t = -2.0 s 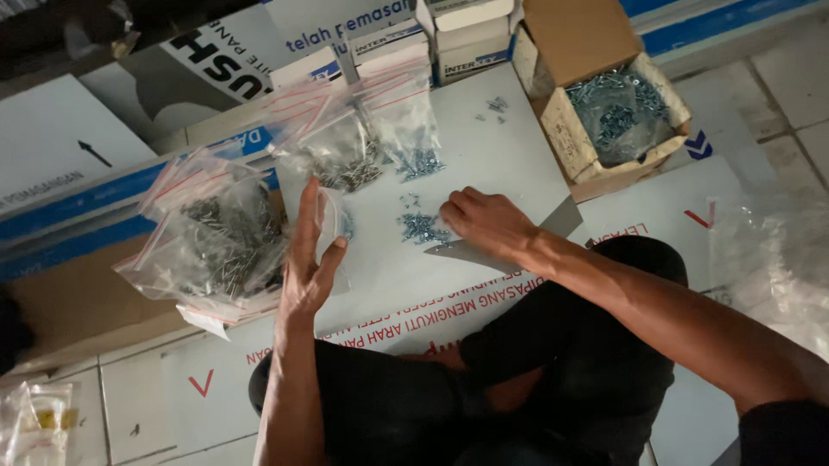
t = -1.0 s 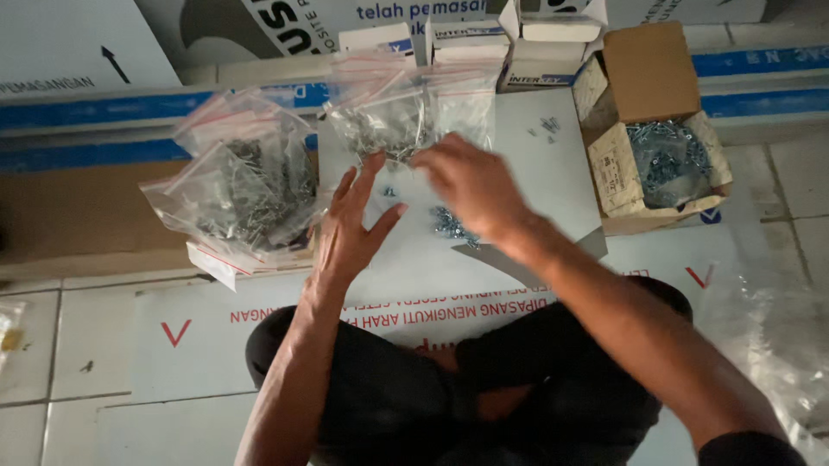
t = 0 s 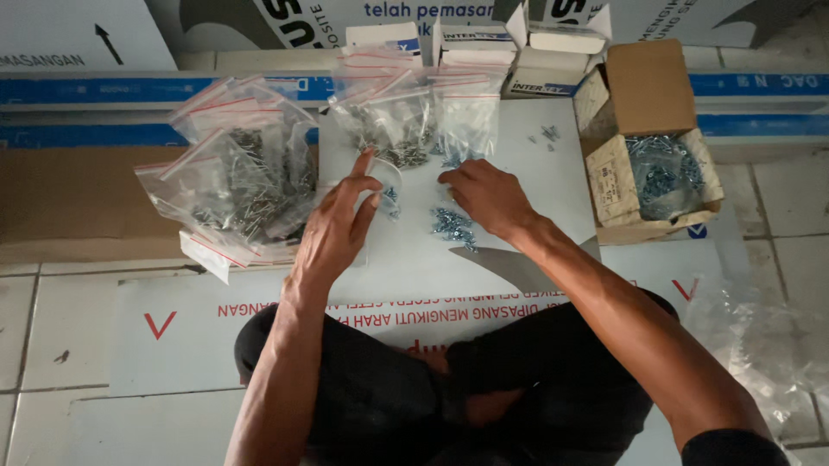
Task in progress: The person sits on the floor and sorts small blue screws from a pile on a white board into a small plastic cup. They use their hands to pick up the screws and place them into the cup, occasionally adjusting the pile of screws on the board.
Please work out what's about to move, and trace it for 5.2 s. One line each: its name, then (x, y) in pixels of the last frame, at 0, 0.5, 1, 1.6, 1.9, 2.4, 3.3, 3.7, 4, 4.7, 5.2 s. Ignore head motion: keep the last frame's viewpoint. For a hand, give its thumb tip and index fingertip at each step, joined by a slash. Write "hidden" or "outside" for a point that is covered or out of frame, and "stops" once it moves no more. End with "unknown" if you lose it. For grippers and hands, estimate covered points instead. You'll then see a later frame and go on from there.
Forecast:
small zip bag of blue screws: (386, 192) (383, 192) (383, 194) (373, 207) (376, 206) (376, 200) (374, 206) (372, 217) (373, 214) (375, 206) (371, 207)
left hand: (381, 198)/(385, 183) (375, 195)/(375, 194) (375, 200)/(375, 197) (371, 198)/(373, 194) (370, 199)/(373, 192) (367, 195)/(369, 193) (373, 192)/(375, 187) (372, 201)/(375, 196) (372, 202)/(375, 195) (367, 198)/(369, 196) (365, 198)/(366, 194)
right hand: (455, 192)/(449, 182) (464, 195)/(462, 186) (465, 201)/(454, 192) (433, 176)/(433, 162) (384, 179)/(380, 171) (465, 219)/(457, 204) (465, 201)/(465, 196) (396, 175)/(399, 166) (388, 182)/(389, 174) (446, 200)/(441, 193) (455, 192)/(451, 179)

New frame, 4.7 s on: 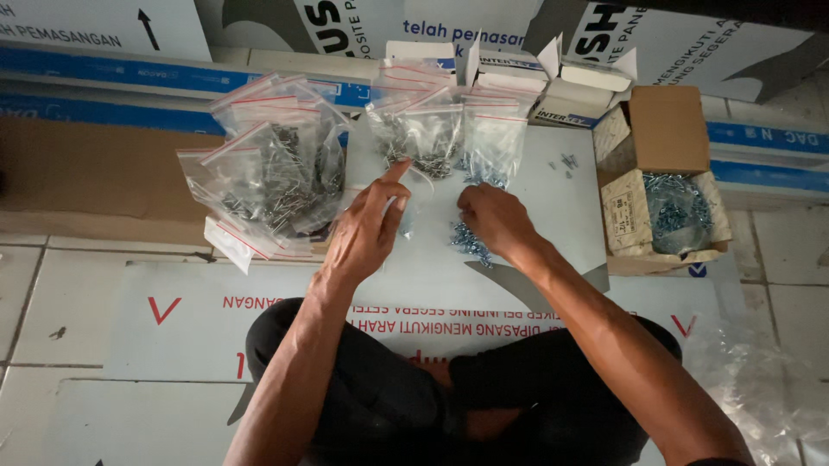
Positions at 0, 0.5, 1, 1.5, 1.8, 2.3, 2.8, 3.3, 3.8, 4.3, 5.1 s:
small zip bag of blue screws: (411, 210) (406, 210) (406, 215) (410, 210) (409, 207) (409, 208) (409, 208) (406, 218) (413, 217) (479, 213) (489, 256)
left hand: (404, 201)/(407, 200) (401, 201)/(402, 197) (405, 204)/(408, 201) (406, 202)/(408, 202) (402, 203)/(404, 200) (399, 201)/(406, 198) (402, 202)/(405, 200) (405, 205)/(409, 199) (417, 203)/(419, 199) (469, 197)/(468, 181) (481, 243)/(472, 245)
right hand: (466, 213)/(461, 206) (479, 206)/(475, 193) (425, 181)/(418, 172) (471, 215)/(458, 205) (470, 209)/(464, 205) (484, 224)/(465, 214) (486, 224)/(485, 216) (413, 187)/(411, 179) (421, 221)/(429, 206) (507, 190)/(494, 157) (513, 244)/(505, 239)

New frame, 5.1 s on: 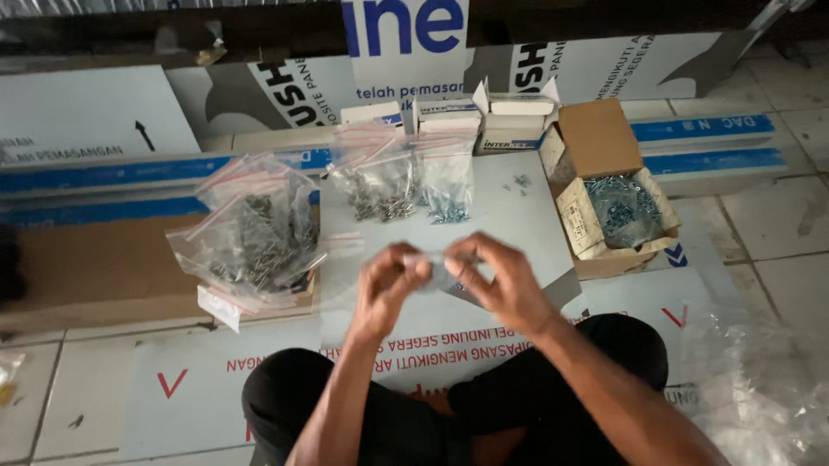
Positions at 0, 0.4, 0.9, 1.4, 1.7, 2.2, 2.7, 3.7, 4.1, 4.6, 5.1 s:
small zip bag of blue screws: (437, 277) (440, 308) (442, 308) (446, 312) (444, 309) (452, 306) (436, 277) (398, 196) stops
small clear zip bag: hidden hidden hidden hidden hidden hidden hidden hidden (341, 249) (352, 252) (423, 313)
left hand: (427, 267)/(422, 270) (440, 301)/(441, 300) (432, 293)/(443, 298) (437, 292)/(448, 299) (435, 298)/(445, 299) (445, 304)/(446, 297) (432, 267)/(434, 252) (344, 225)/(350, 227) (346, 271)/(342, 263) (344, 265)/(346, 254) (412, 300)/(421, 306)
right hand: (452, 262)/(445, 260) (453, 300)/(452, 295) (466, 299)/(461, 297) (460, 299)/(456, 300) (456, 306)/(455, 310) (477, 303)/(463, 302) (519, 283)/(510, 256) (643, 325)/(632, 316) (640, 326)/(629, 312) (641, 326)/(629, 312) (634, 333)/(627, 320)

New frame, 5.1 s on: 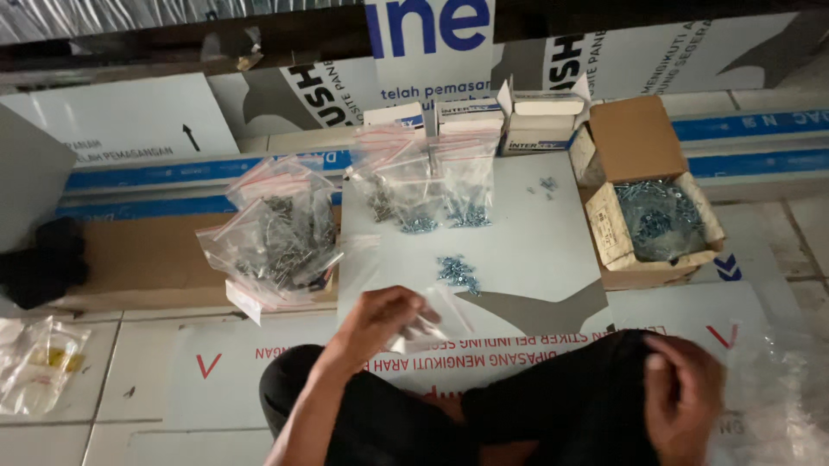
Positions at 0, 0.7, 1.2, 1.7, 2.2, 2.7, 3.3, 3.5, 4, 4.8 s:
small clear zip bag: (430, 321) (455, 335) (476, 357) (484, 366) (455, 330) (458, 343) (460, 328) (455, 322) (446, 322) (440, 320)
left hand: (419, 308)/(429, 314) (443, 323)/(441, 330) (414, 238)/(429, 221) (406, 228)/(427, 214) (470, 339)/(454, 342) (456, 337)/(454, 337) (449, 336)/(451, 329) (449, 333)/(448, 331) (437, 322)/(438, 318) (431, 319)/(435, 319)
right hand: (658, 357)/(652, 343) (470, 345)/(467, 352) (495, 359)/(500, 373) (499, 367)/(507, 380) (454, 366)/(470, 357) (454, 353)/(458, 358) (457, 339)/(454, 344) (450, 343)/(457, 345) (447, 326)/(446, 332) (444, 334)/(441, 332)

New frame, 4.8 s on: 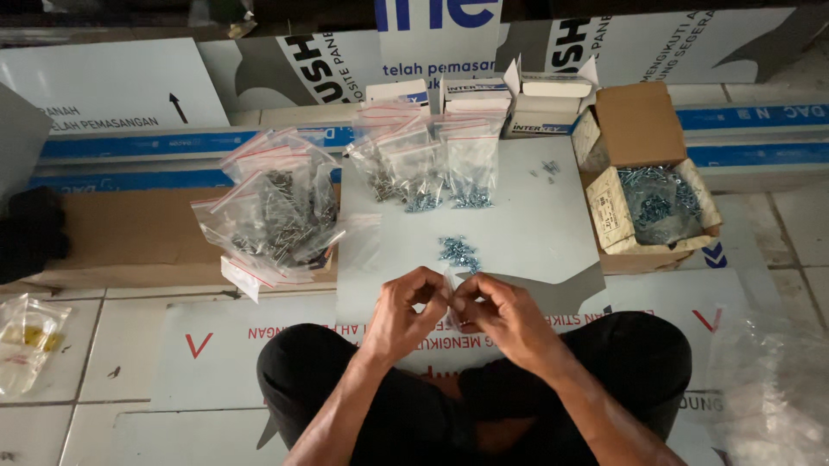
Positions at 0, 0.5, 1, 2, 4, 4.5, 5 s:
small clear zip bag: (453, 295) (453, 278) (451, 243) (441, 234) (418, 234) (420, 235) (414, 232)
left hand: (445, 294)/(449, 293) (449, 296)/(453, 293) (431, 243)/(428, 247) (454, 251)/(439, 215) (441, 254)/(416, 211) (443, 257)/(416, 212) (431, 251)/(413, 211)
right hand: (457, 310)/(454, 307) (457, 302)/(456, 305) (467, 241)/(469, 241) (470, 236)/(447, 219) unknown

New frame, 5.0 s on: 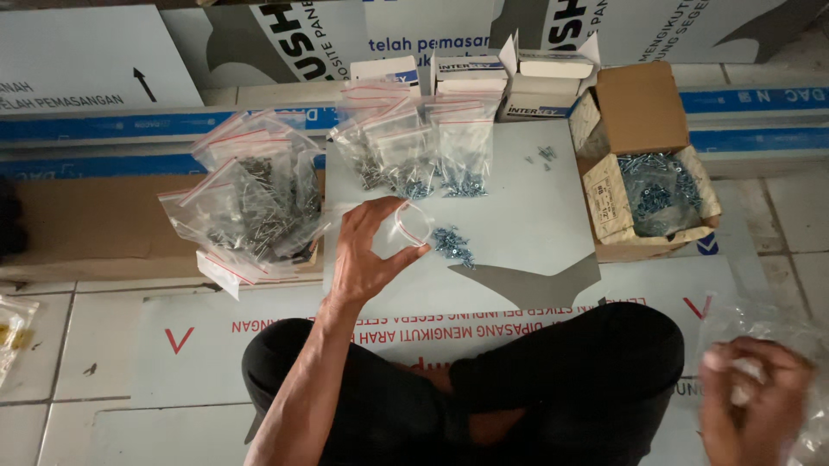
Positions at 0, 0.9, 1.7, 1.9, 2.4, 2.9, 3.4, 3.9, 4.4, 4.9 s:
small clear zip bag: (407, 228) (400, 222) (358, 214) (354, 211) (356, 214) (388, 227) (393, 229) (396, 232) (389, 222) (397, 224)
left hand: (426, 249)/(406, 205) (419, 243)/(392, 190) (384, 234)/(344, 184) (381, 233)/(338, 183) (385, 235)/(346, 185) (402, 249)/(385, 197) (410, 252)/(391, 200) (418, 249)/(395, 202) (414, 239)/(384, 194) (418, 242)/(392, 199)
right hand: (711, 356)/(748, 355) (668, 385)/(686, 343) (420, 263)/(417, 247) (419, 259)/(421, 251) (468, 235)/(472, 228) (460, 225)/(453, 221) (453, 224)/(454, 226) (400, 214)/(398, 209) (457, 254)/(449, 230) (464, 238)/(460, 232)

